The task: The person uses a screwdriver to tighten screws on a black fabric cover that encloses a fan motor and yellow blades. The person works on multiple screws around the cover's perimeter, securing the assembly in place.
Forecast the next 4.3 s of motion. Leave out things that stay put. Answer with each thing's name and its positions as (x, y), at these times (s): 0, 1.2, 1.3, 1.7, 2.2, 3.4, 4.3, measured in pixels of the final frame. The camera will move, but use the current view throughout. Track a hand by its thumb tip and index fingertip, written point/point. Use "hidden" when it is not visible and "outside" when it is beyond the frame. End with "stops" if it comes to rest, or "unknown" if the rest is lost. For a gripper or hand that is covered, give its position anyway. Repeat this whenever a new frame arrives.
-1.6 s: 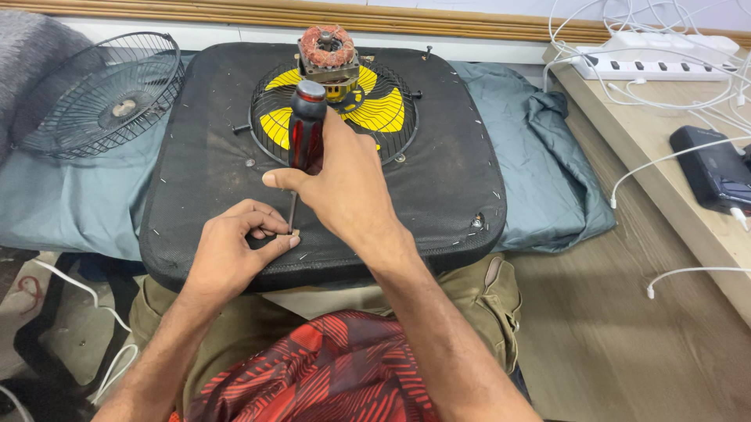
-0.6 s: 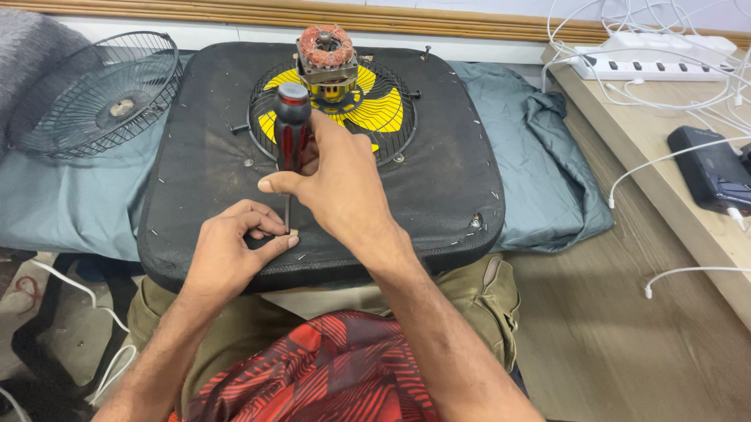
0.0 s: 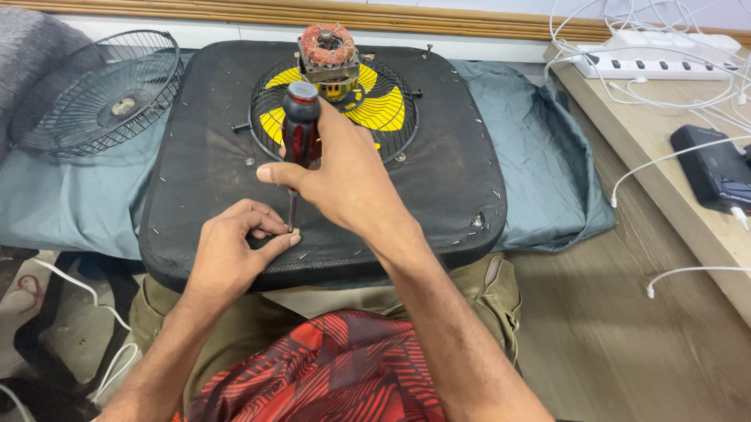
red and black screwdriver: (299, 138) (303, 137) (299, 140) (290, 139) (287, 134) (259, 150) (253, 137)
right hand: (271, 179)/(294, 136) (262, 177)/(298, 147) (251, 164)/(285, 150) (243, 136)/(285, 166) (235, 120)/(256, 158) (244, 188)/(283, 159) (197, 128)/(246, 168)

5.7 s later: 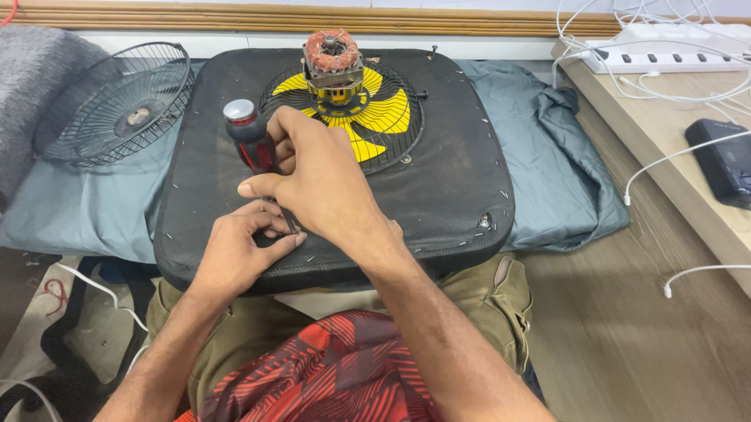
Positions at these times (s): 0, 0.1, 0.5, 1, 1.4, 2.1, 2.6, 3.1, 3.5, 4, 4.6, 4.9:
red and black screwdriver: (257, 152) (263, 153) (269, 147) (275, 140) (276, 144) (284, 147) (277, 140) (285, 141) (293, 140) (295, 136) (279, 144) (299, 146)
right hand: (246, 182)/(270, 152) (252, 186)/(284, 151) (254, 181)/(286, 150) (260, 181)/(295, 150) (263, 184)/(290, 151) (259, 175)/(265, 132) (265, 177)/(282, 143) (262, 179)/(285, 145) (266, 176)/(280, 137) (274, 179)/(302, 143) (273, 192)/(288, 150) (279, 183)/(286, 146)

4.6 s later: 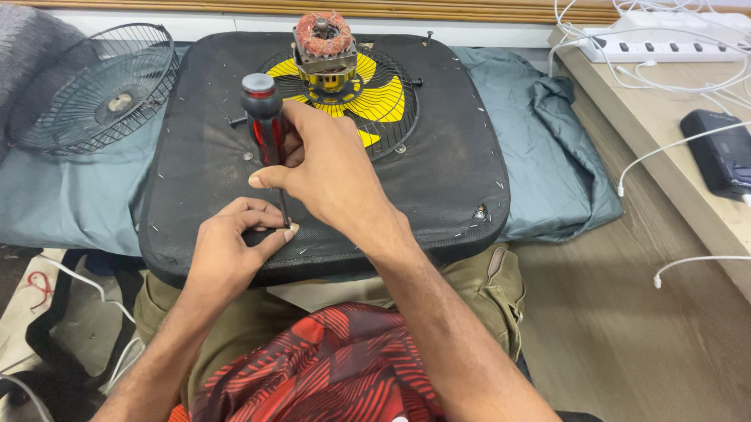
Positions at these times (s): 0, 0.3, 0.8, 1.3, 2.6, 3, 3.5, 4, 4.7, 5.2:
red and black screwdriver: (268, 131) (290, 134) (287, 143) (499, 110) (409, 113) (409, 121) (424, 128) (429, 132) (567, 116) (557, 125)
left hand: (289, 233)/(284, 223) (290, 233)/(284, 224) (294, 232)/(285, 225) (384, 243)/(385, 214) (392, 226)/(386, 215) (392, 226)/(386, 214) (390, 227)/(386, 215) (394, 224)/(389, 211) (488, 216)/(484, 203) (484, 217)/(480, 208)
right hand: (262, 182)/(278, 138) (268, 173)/(276, 133) (252, 167)/(254, 137) (485, 68)/(478, 114) (367, 97)/(382, 135) (394, 140)/(393, 106) (392, 156)/(406, 111) (405, 161)/(415, 132) (532, 129)/(552, 118) (519, 132)/(537, 120)

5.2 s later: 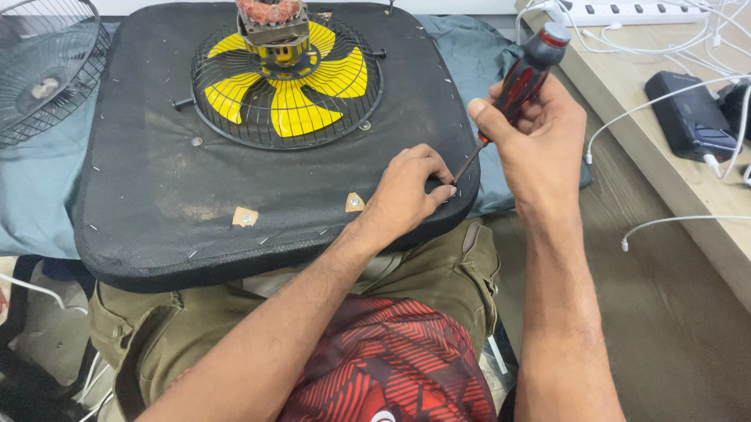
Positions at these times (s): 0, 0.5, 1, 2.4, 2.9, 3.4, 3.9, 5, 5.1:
red and black screwdriver: (516, 91) (509, 84) (499, 86) (505, 89) (508, 91) (496, 89) (491, 89) (477, 100) (475, 100)
right hand: (478, 101)/(497, 87) (480, 98)/(490, 60) (466, 111)/(484, 73) (472, 118)/(492, 79) (472, 121)/(497, 91) (460, 128)/(479, 93) (459, 124)/(474, 89) (464, 117)/(455, 93) (461, 119)/(454, 98)

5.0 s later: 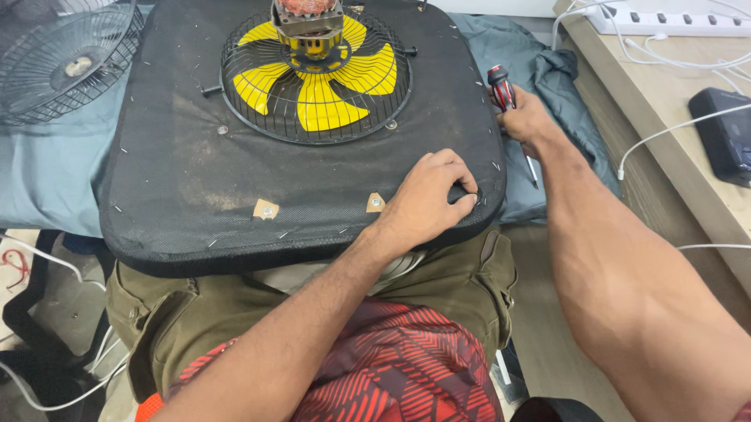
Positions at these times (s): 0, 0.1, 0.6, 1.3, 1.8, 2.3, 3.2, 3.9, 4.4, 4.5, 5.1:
red and black screwdriver: (508, 105) (506, 106) (522, 108) (506, 107) (504, 89) (525, 58) (375, 96) (420, 21) outside outside outside
black screw: hidden hidden hidden hidden hidden (496, 68) (307, 136) (206, 47) outside outside (283, 12)
left hand: (470, 201)/(466, 191) (470, 201)/(466, 192) (470, 201)/(467, 193) (470, 200)/(466, 193) (468, 201)/(468, 198) (403, 169)/(403, 155) (297, 148)/(298, 133) (217, 54)/(213, 53) (267, 3)/outside (274, 4)/(265, 1) (284, 23)/(277, 17)
right hand: (494, 123)/(486, 97) (490, 125)/(484, 102) (510, 123)/(507, 114) (493, 128)/(485, 109) (498, 106)/(503, 93) (500, 80)/(519, 73) (366, 128)/(381, 100) (401, 34)/(425, 43) outside outside outside

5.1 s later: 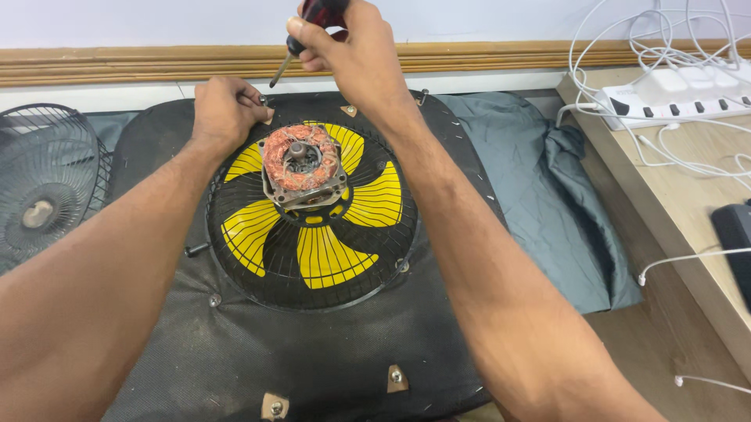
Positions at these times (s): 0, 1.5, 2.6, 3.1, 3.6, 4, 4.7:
red and black screwdriver: (307, 26) (260, 32) (254, 25) (245, 24) (245, 22) (253, 23) (263, 24)
right hand: (293, 24)/(304, 20) (243, 6)/(259, 16) (240, 21)/(249, 17) (236, 18)/(246, 14) (224, 20)/(240, 17) (237, 16)/(249, 18) (245, 31)/(264, 8)

